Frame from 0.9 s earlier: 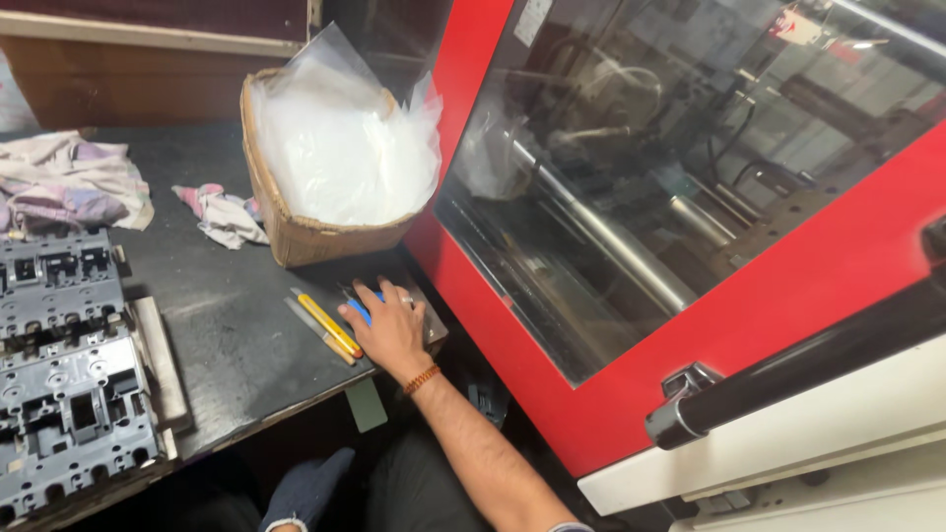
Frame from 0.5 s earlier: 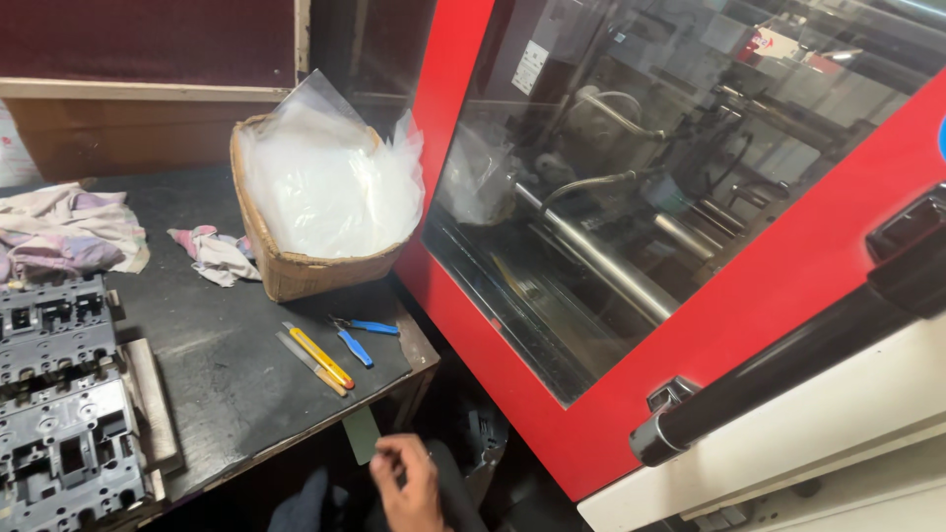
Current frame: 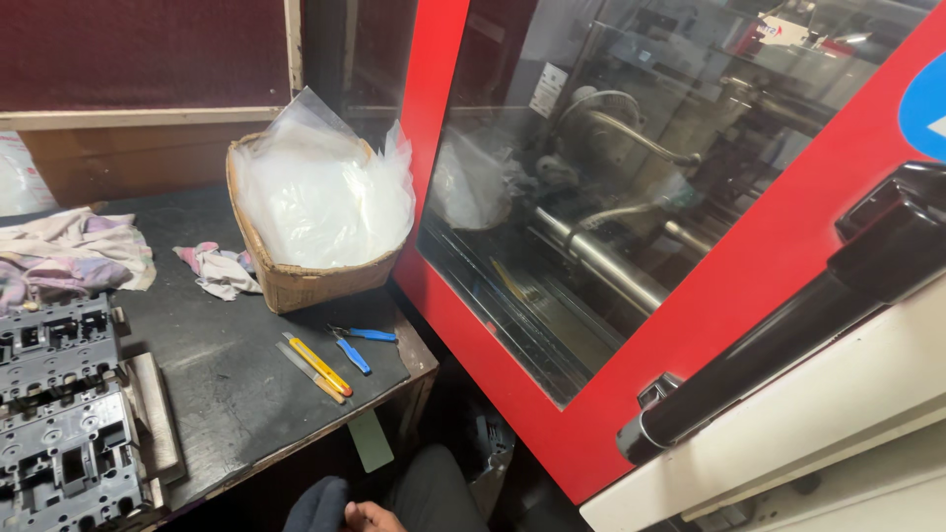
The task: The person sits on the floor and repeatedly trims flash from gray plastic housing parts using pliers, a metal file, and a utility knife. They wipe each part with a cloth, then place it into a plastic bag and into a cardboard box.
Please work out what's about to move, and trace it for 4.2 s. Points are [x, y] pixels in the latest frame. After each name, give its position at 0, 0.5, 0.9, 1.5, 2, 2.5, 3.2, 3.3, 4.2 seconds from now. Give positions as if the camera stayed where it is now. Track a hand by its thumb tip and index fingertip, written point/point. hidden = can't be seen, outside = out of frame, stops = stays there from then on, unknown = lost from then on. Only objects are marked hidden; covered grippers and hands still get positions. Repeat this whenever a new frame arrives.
blue-handled cutting pliers: [355, 341] [355, 341] [355, 341] [355, 341] [343, 339] [367, 494] [342, 469] [339, 472] [386, 469]
gray plastic housing part: hidden hidden hidden outside outside [261, 384] [294, 367] [295, 366] [268, 380]
left hand: [347, 497]/[346, 473] [264, 402]/[299, 376] outside/[97, 302] [272, 531]/[299, 510] [226, 528]/[254, 512] [290, 406]/[262, 413] [320, 376]/[287, 400] [321, 375]/[287, 400] [266, 412]/[250, 392]
right hand: [339, 495]/[334, 500] [351, 376]/[329, 372] [362, 314]/[273, 311] [351, 477]/[343, 509] [331, 360]/[342, 330] [341, 490]/[336, 483] [321, 472]/[322, 415] [319, 473]/[320, 414] [346, 496]/[359, 445]

